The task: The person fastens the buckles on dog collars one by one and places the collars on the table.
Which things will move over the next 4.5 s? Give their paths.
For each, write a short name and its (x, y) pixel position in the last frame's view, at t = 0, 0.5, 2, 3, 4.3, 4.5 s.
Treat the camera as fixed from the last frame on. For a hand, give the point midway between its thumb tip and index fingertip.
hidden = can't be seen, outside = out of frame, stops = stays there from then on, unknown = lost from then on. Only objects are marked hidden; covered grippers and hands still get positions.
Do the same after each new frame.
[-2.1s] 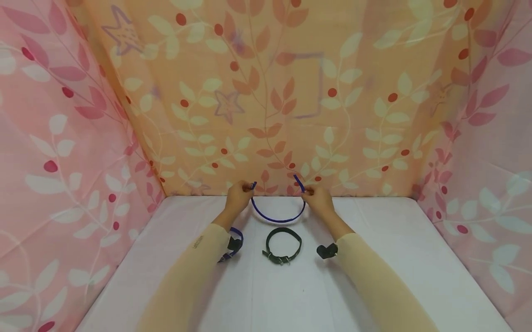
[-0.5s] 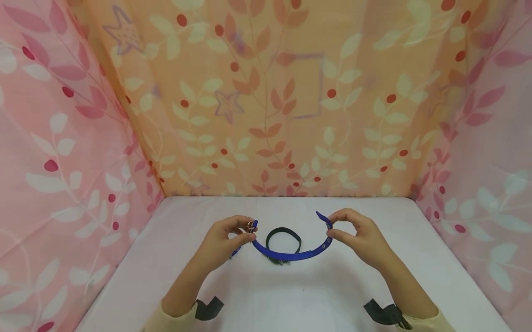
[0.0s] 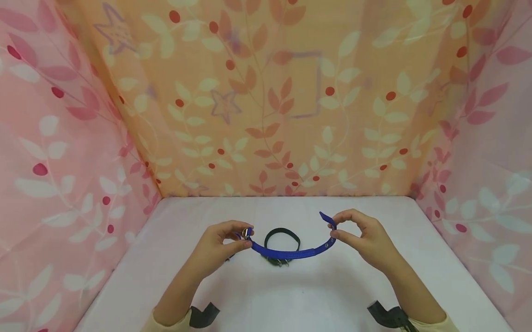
blue dog collar: (290, 247) (291, 247) (297, 256) (292, 262) (294, 277) (293, 277)
left hand: (252, 238) (250, 231) (268, 249) (276, 257) (283, 267) (284, 268)
right hand: (331, 230) (331, 230) (317, 245) (300, 257) (286, 268) (286, 269)

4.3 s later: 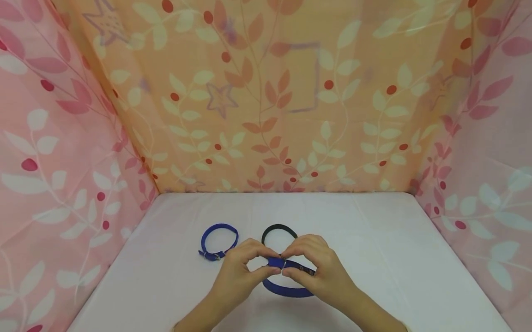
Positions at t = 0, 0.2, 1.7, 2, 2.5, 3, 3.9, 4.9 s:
blue dog collar: (289, 276) (289, 276) (279, 272) (283, 267) (282, 267) (280, 271) (278, 272) (273, 276)
left hand: (279, 266) (279, 267) (269, 254) (275, 255) (283, 263) (282, 263) (280, 263) (276, 258)
right hand: (282, 267) (281, 268) (283, 265) (287, 259) (287, 257) (287, 251) (293, 252) (297, 257)

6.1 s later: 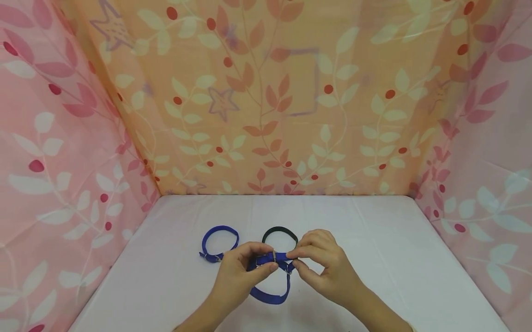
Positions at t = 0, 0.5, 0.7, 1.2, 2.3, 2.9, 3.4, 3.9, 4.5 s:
blue dog collar: (271, 277) (275, 271) (276, 269) (279, 272) (283, 264) stops
left hand: (274, 261) (276, 261) (275, 259) (274, 259) (263, 250) (256, 243) (277, 257) stops

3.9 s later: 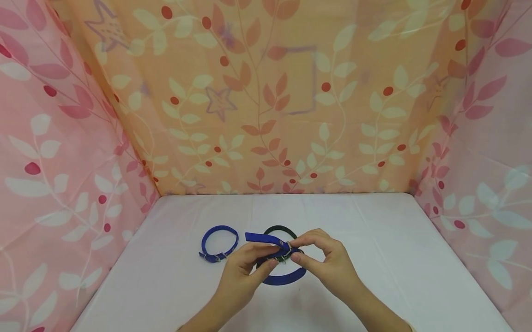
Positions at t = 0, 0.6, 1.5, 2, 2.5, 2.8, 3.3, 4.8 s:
blue dog collar: (281, 263) (282, 264) (282, 261) (281, 262) (280, 268) (279, 269) (279, 270) (272, 276)

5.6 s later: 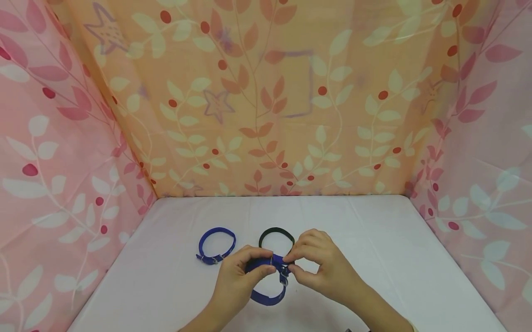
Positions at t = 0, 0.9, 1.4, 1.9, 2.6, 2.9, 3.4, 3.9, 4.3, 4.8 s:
blue dog collar: (268, 279) (269, 279) (270, 273) (271, 273) (271, 261) (276, 256) (276, 252) (276, 250) stops
left hand: (274, 264) (276, 265) (273, 262) (273, 263) (263, 254) (260, 252) (257, 254) (254, 253) (255, 250) (258, 242)
right hand: (286, 268) (283, 268) (285, 261) (284, 265) (289, 266) (292, 259) (295, 257) (296, 253) (297, 253) (299, 256)

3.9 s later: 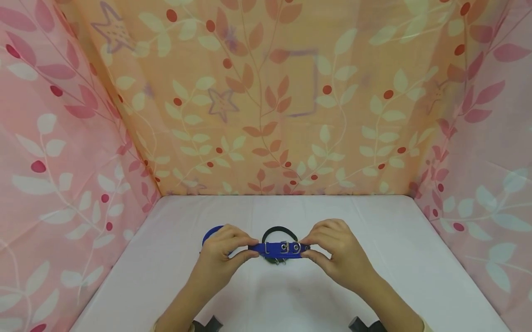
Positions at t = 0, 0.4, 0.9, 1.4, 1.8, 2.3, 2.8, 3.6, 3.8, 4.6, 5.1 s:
blue dog collar: (280, 249) (281, 247) (284, 247) (284, 251) (286, 247) (284, 243) (298, 231) (327, 225) (330, 226) (335, 235) (335, 239)
left hand: (258, 252) (259, 249) (262, 241) (265, 246) (267, 248) (265, 245) (279, 234) (311, 227) (314, 226) (321, 235) (321, 241)
right hand: (300, 252) (301, 252) (303, 255) (303, 264) (306, 245) (305, 241) (320, 230) (345, 227) (347, 227) (351, 235) (350, 240)

